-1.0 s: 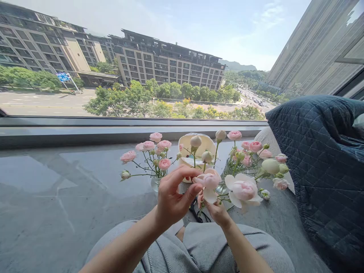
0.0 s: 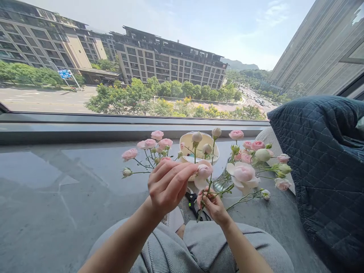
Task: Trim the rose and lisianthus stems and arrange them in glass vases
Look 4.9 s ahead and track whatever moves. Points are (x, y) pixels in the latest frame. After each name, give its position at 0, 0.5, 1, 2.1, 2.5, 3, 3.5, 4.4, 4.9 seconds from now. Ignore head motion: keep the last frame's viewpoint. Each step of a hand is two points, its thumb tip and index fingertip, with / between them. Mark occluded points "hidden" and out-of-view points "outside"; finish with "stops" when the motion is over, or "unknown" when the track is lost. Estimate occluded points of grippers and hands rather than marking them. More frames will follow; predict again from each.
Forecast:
pale pink rose spray: (218, 173) (221, 170) (221, 164) (216, 168) (215, 168) (218, 167) (212, 166) (213, 168) (219, 161)
left hand: (189, 172)/(197, 169) (182, 151)/(179, 145) (193, 140)/(196, 137) (213, 184)/(219, 184) (215, 186)/(220, 185) (206, 174)/(206, 164) (213, 179)/(212, 176) (194, 169)/(193, 168) (199, 149)/(199, 147)
right hand: (204, 196)/(200, 195) (204, 194)/(201, 194) (206, 191)/(203, 190) (203, 194)/(200, 194) (202, 197)/(198, 196) (204, 194)/(201, 192) (200, 198)/(198, 196) (203, 194)/(200, 193) (210, 189)/(207, 188)

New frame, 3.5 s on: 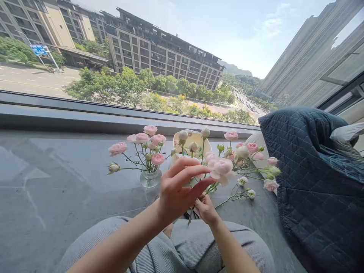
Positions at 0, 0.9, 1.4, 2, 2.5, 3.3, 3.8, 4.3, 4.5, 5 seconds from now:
pale pink rose spray: (206, 165) (207, 167) (214, 160) (210, 168) (199, 171) (180, 176) (180, 156) (179, 159) (179, 161) (182, 162)
left hand: (212, 178)/(212, 175) (192, 168)/(192, 167) (193, 147)/(194, 145) (200, 201)/(205, 188) unknown
right hand: (193, 196)/(190, 195) (196, 193)/(192, 192) (204, 188)/(199, 187) (203, 198)/(196, 197) unknown

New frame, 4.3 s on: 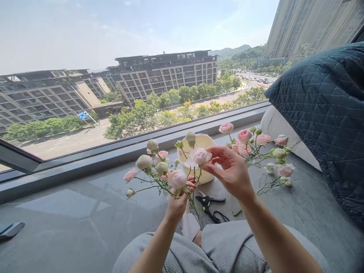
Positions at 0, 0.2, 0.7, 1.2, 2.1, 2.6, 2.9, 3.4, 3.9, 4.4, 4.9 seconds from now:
pale pink rose spray: (176, 171) (178, 172) (181, 171) (180, 172) (184, 173) (193, 174) (195, 173) (193, 171) (173, 174) (177, 175) (178, 177)
left hand: (193, 188)/(192, 188) (194, 188)/(194, 188) (196, 190)/(195, 192) (194, 190)/(193, 191) (197, 190)/(196, 189) (197, 192)/(199, 191) (200, 192)/(201, 191) (198, 190)/(200, 190) (189, 189)/(190, 190) (193, 196)/(194, 197) (194, 198)/(194, 199)
right hand: (202, 165)/(205, 151) (207, 163)/(209, 159) (220, 159)/(215, 159) (225, 156)/(220, 155) (220, 150)/(218, 145) (206, 171)/(202, 165) (213, 169)/(205, 170) (220, 154)/(220, 152) (206, 146)/(200, 139) (202, 160)/(195, 132) (196, 165)/(192, 139)

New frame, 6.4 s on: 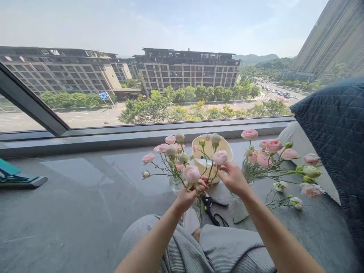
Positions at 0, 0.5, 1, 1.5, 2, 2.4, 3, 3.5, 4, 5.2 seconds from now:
pale pink rose spray: (195, 167) (204, 171) (208, 172) (205, 168) (202, 167) (201, 165) (185, 147) (203, 128) (202, 126) (182, 81)
black pruning shears: (212, 209) (212, 209) (212, 209) (212, 209) (212, 209) (212, 209) (212, 209) (212, 209) (212, 209) (223, 154)
left hand: (205, 187)/(204, 188) (210, 192)/(209, 190) (210, 192)/(210, 191) (207, 190)/(208, 188) (207, 187)/(207, 187) (207, 186)/(208, 181) (204, 173)/(199, 157) (215, 175)/(214, 157) (212, 154)/(209, 146) (205, 119)/(202, 115)
right hand: (215, 169)/(211, 161) (214, 187)/(211, 179) (213, 188)/(210, 179) (211, 188)/(209, 179) (212, 186)/(213, 176) (212, 186)/(214, 181) (204, 202)/(202, 191) (211, 183)/(205, 185) (215, 210)/(217, 192) (220, 162)/(225, 149)

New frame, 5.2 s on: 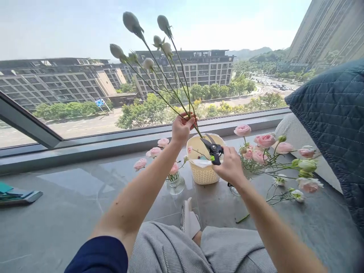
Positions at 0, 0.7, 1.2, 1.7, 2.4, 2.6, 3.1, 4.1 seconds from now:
pale pink rose spray: (165, 80) (174, 84) (179, 91) (184, 69) (187, 96) (184, 90) (179, 102) (199, 155)
black pruning shears: (216, 153) (209, 147) (207, 148) (210, 132) (208, 146) (207, 162) (206, 203) (207, 209)
left hand: (194, 119)/(191, 114) (199, 119)/(193, 117) (198, 124)/(193, 121) (201, 106)/(197, 102) (201, 124)/(198, 122) (198, 123)/(195, 121) (201, 142)/(195, 140) (186, 195)/(186, 191)
right hand: (214, 162)/(219, 148) (205, 154)/(212, 144) (205, 156)/(210, 149) (211, 142)/(213, 136) (209, 155)/(211, 150) unknown

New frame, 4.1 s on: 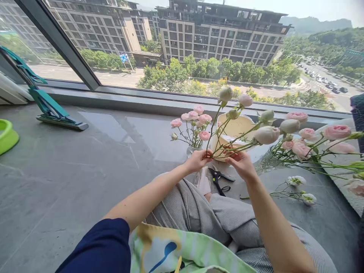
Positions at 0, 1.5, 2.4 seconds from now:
pale pink rose spray: (239, 129) (214, 133) (202, 137)
right hand: (225, 159)/(225, 148) (202, 143)/(202, 146) (198, 148)/(197, 150)

